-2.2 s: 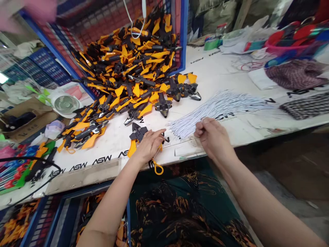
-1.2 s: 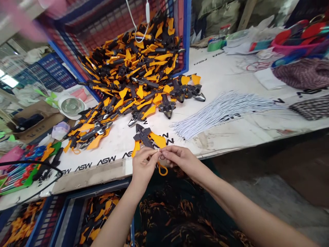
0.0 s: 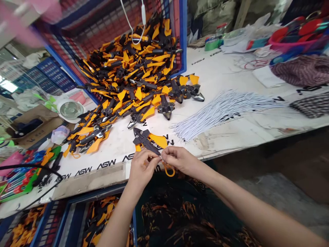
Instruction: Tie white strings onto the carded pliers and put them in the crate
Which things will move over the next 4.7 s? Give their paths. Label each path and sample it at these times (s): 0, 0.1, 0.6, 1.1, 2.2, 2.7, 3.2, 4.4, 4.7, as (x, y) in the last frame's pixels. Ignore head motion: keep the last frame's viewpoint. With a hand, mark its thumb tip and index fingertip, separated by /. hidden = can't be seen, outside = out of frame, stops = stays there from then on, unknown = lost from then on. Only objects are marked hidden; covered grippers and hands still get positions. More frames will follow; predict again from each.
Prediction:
black and orange winged plastic tool: (147, 143) (147, 143) (147, 143) (147, 143) (147, 141) (120, 177) (119, 206) hidden hidden
black and orange winged plastic tool: (164, 104) (164, 104) (164, 104) (164, 104) (164, 104) (164, 104) (164, 104) (133, 145) (155, 139)
thin white string: (161, 157) (162, 159) (162, 164) (157, 165) hidden (134, 208) hidden hidden hidden
left hand: (159, 157)/(159, 161) (159, 158)/(160, 162) (159, 164)/(161, 165) (153, 165)/(156, 166) (149, 147)/(147, 144) (124, 190)/(116, 177) (113, 195)/(108, 186) (123, 134)/(127, 132) (146, 133)/(145, 131)
right hand: (160, 158)/(164, 162) (161, 158)/(164, 161) (162, 163)/(166, 167) (157, 165)/(161, 169) (184, 146)/(179, 144) (196, 136)/(194, 135) (196, 136)/(192, 135) (199, 134)/(194, 134) (187, 145)/(184, 144)

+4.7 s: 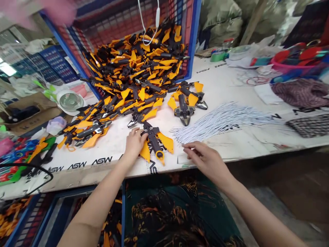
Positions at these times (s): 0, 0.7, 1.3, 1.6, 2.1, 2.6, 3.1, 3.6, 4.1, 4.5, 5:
thin white string: (181, 146) (168, 160) (160, 163) (160, 165) (157, 163) (153, 160) (143, 163) (143, 157) (145, 158) (145, 159) (141, 157)
left hand: (146, 133)/(145, 131) (162, 178)/(168, 178) (163, 180)/(166, 179) (159, 174)/(162, 173) (157, 166)/(156, 161) (151, 162)/(155, 162) (132, 161)/(134, 162) (135, 161)/(137, 160) (141, 162)/(142, 161) (141, 162)/(143, 161) (138, 158)/(140, 160)
right hand: (186, 149)/(183, 148) (173, 160)/(170, 162) (166, 160)/(164, 161) (163, 161)/(162, 162) (161, 161)/(161, 163) (160, 161)/(158, 161) (162, 162)/(157, 158) (150, 153)/(147, 156) (151, 153)/(151, 155) (150, 154)/(150, 155) (146, 158)/(146, 156)

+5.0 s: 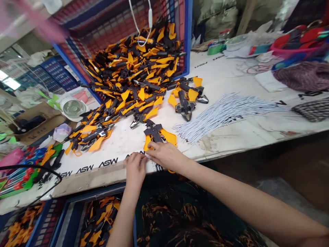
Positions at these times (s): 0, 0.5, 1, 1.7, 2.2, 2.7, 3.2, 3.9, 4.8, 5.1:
thin white string: (147, 156) (140, 158) (148, 156) (148, 158) (149, 158) (149, 159) (147, 159) (146, 161) hidden hidden
left hand: (144, 157)/(146, 159) (136, 159)/(138, 162) (145, 157)/(149, 155) (147, 155)/(147, 160) (149, 157)/(148, 159) (148, 159)/(148, 162) (144, 161)/(146, 162) (146, 162)/(147, 158) (178, 155)/(177, 143) (164, 154)/(167, 148)
right hand: (152, 156)/(151, 154) (144, 157)/(142, 154) (147, 155)/(150, 158) (149, 155)/(149, 159) (150, 157)/(152, 162) (151, 158)/(152, 162) (147, 159)/(149, 162) (147, 159)/(150, 163) (178, 148)/(177, 149) (194, 140)/(189, 142)

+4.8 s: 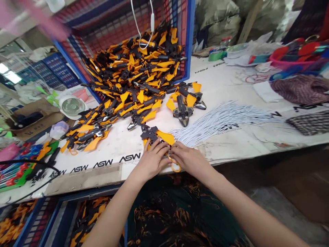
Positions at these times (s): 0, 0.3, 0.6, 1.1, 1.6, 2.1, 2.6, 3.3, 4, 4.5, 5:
black and orange winged plastic tool: (154, 140) (149, 141) (148, 139) (149, 137) (149, 137) (149, 137) (149, 137) (147, 138) (148, 141) stops
thin white string: hidden hidden hidden hidden hidden hidden hidden (167, 147) (166, 153) (157, 156) (158, 159)
left hand: (171, 160)/(172, 148) (157, 159)/(161, 153) (159, 148)/(161, 144) (152, 146)/(154, 148) (152, 147)/(154, 150) (156, 145)/(158, 146) (156, 146)/(157, 149) (162, 146)/(163, 150) (161, 156)/(166, 148) (154, 156)/(157, 156) (155, 162)/(159, 161)
right hand: (172, 154)/(171, 154) (188, 147)/(183, 148) (156, 169)/(152, 170) (167, 173)/(160, 167) (170, 170)/(163, 166) (169, 170)/(162, 166) (168, 169)/(163, 166) (172, 144)/(172, 147) (171, 155)/(168, 155) (160, 155)/(158, 155) (158, 159)/(160, 163)

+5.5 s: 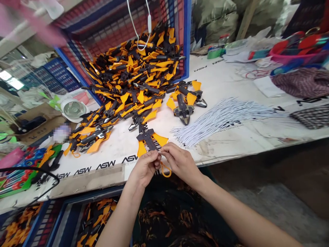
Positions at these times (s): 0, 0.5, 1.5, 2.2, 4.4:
left hand: (160, 152)/(157, 157) (159, 152)/(158, 155) (156, 160)/(160, 160) (156, 157)/(155, 161) unknown
right hand: (163, 152)/(160, 156) (158, 152)/(160, 156) (158, 157)/(161, 163) (162, 158)/(164, 163) (196, 149)/(193, 146)

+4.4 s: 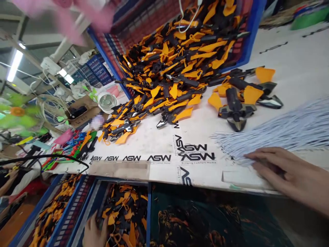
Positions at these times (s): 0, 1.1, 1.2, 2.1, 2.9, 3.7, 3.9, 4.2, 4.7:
black and orange winged plastic tool: (120, 128) (169, 147) (180, 148) (183, 144) (184, 148) (184, 148) (185, 147) (185, 147) (181, 144)
thin white string: hidden hidden hidden (205, 170) (188, 173) (184, 171) (172, 169) (164, 166) (167, 164)
right hand: (252, 165)/(247, 159) (266, 157)/(263, 155) (264, 159)/(259, 158) (210, 173)/(205, 172) (195, 171)/(193, 173) (192, 174)/(186, 170) (196, 171)/(188, 167) (170, 169)/(165, 167) (175, 163)/(174, 163)

